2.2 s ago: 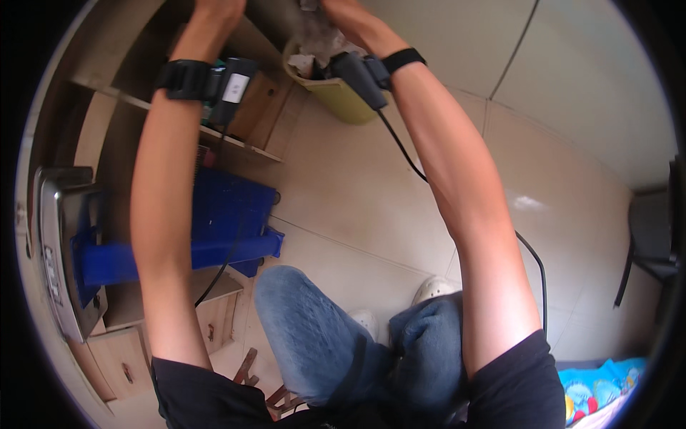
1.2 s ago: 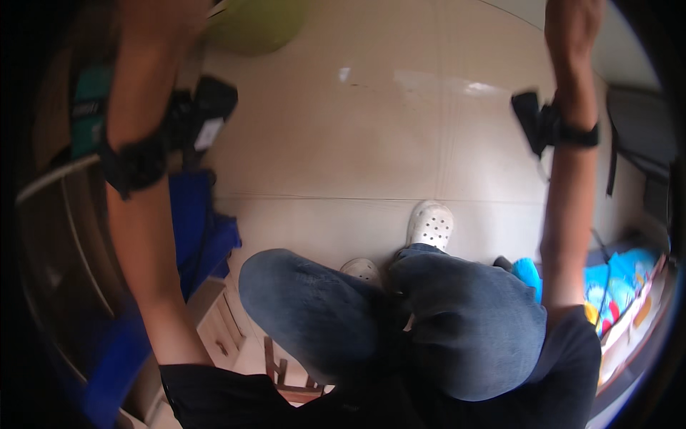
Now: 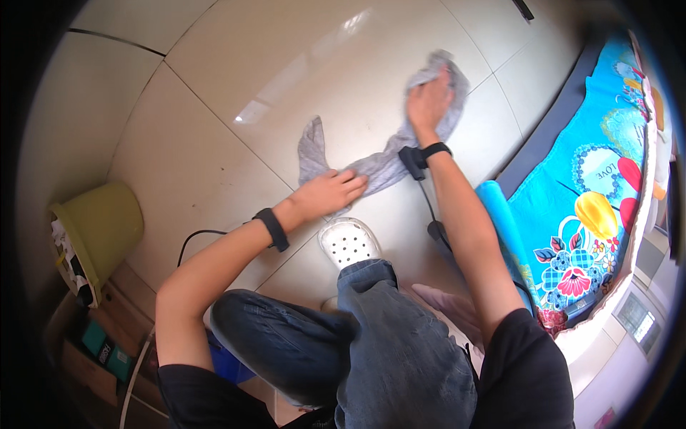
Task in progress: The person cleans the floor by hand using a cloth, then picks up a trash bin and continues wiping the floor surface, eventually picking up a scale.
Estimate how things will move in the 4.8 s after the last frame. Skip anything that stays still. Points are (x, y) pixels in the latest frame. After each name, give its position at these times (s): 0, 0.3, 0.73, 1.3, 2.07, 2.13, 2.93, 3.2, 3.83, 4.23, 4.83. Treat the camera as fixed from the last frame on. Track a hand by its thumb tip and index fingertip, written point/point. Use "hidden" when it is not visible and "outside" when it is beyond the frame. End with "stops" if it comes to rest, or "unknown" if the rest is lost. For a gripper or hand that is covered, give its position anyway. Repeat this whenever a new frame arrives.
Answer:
gray cloth: (384, 166) (360, 144) (399, 185) (429, 150) (461, 130) (457, 126) (366, 157) (323, 185) (297, 201) (233, 212) (189, 224)
left hand: (343, 196)/(363, 183) (291, 204)/(307, 184) (380, 207)/(397, 180) (421, 168)/(430, 146) (451, 152)/(461, 133) (444, 154)/(456, 135) (306, 201)/(321, 180) (281, 237)/(286, 217) (274, 241)/(232, 239) (228, 249)/(192, 264) (189, 236)/(169, 256)
right hand: (415, 85)/(434, 74) (326, 143)/(334, 117) (475, 159)/(485, 175) (471, 139)/(482, 152) (503, 79)/(510, 78) (492, 71)/(498, 70) (398, 135)/(403, 89) (337, 171)/(330, 118) (322, 167)/(308, 116) (237, 187)/(230, 143) (178, 214)/(159, 200)

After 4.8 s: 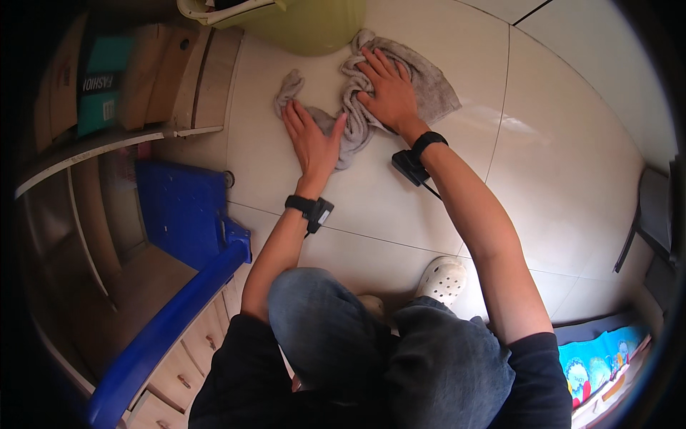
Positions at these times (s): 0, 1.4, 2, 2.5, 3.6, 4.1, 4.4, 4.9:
gray cloth: (359, 113) outside hidden hidden hidden hidden (402, 216) (405, 229)

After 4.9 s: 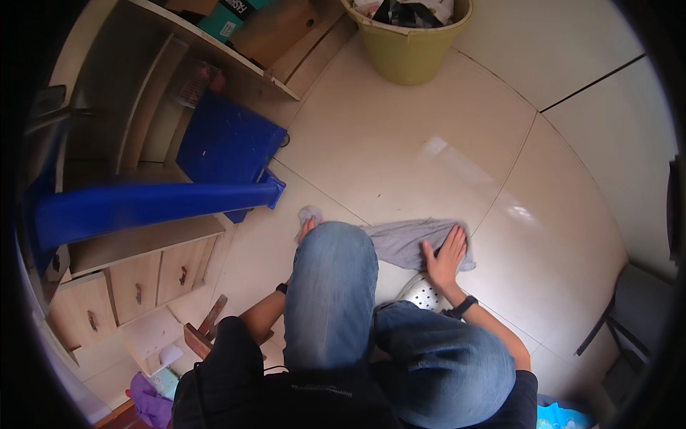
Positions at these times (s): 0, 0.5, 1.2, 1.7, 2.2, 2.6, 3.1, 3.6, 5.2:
gray cloth: (405, 241) (418, 174) (407, 231) (422, 127) (369, 215) (352, 237) (369, 231) (400, 43) hidden
left hand: (338, 254)/(319, 226) (402, 189)/(373, 149) (385, 222)/(353, 180) (407, 114)/(375, 83) (356, 223)/(337, 189) (330, 254)/(313, 235) (332, 245)/(324, 222) (356, 25)/outside unknown
right hand: (422, 243)/(453, 226) (431, 124)/(455, 112) (430, 231)/(466, 210) (433, 119)/(458, 98) (371, 238)/(374, 192) (361, 263)/(352, 226) (351, 251)/(345, 242) (399, 53)/(399, 45) unknown

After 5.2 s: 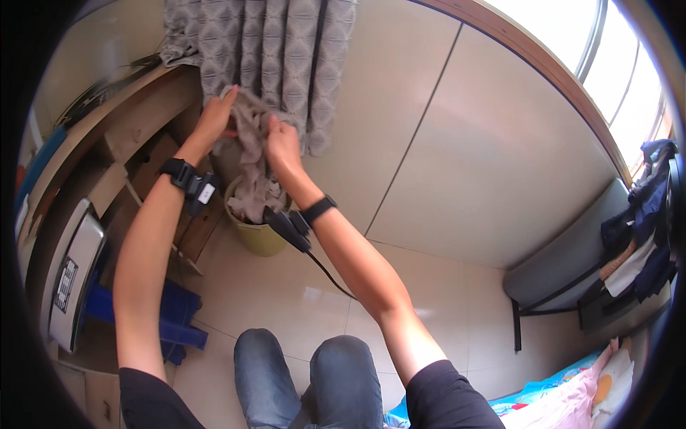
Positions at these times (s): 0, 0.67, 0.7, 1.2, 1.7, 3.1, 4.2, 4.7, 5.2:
gray cloth: (251, 139) (365, 197) (368, 210) (354, 333) (352, 336) (358, 321) (286, 312) (263, 321) (263, 345)
blue platform scale: (161, 325) (161, 325) (161, 325) (127, 350) (158, 374) (131, 310) (171, 318) (195, 349) (218, 366)
left hand: (245, 88)/(245, 109) (226, 324)/(223, 327) (221, 339)/(217, 342) (163, 343)/(154, 333) (168, 338)/(157, 327) (160, 330)/(157, 322) (192, 305)/(190, 300) (233, 311)/(227, 301) (271, 324)/(271, 305)
right hand: (269, 116)/(267, 131) (371, 191)/(373, 184) (371, 200)/(373, 193) (352, 341)/(354, 330) (349, 345)/(356, 332) (374, 318)/(367, 313) (297, 292)/(287, 282) (261, 321)/(268, 303) (240, 332)/(249, 305)

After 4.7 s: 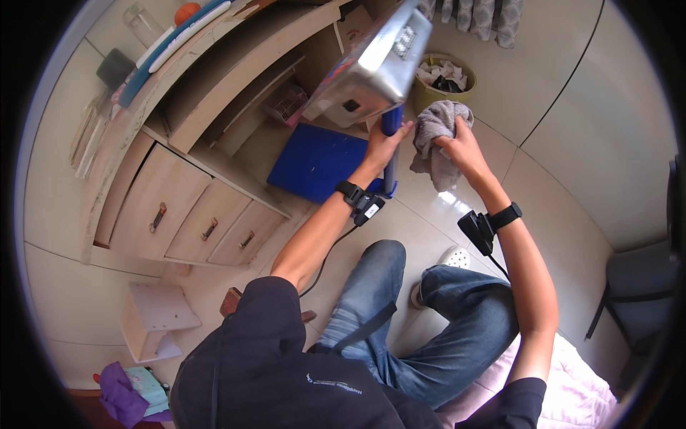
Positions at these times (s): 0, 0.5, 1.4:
gray cloth: (437, 139) (434, 155) (451, 156)
blue platform scale: (359, 145) (387, 156) (406, 182)
left hand: (410, 126)/(404, 119) (441, 150)/(446, 133) (342, 209)/(344, 216)
right hand: (439, 135)/(447, 127) (420, 131)/(434, 114) (447, 118)/(457, 105)

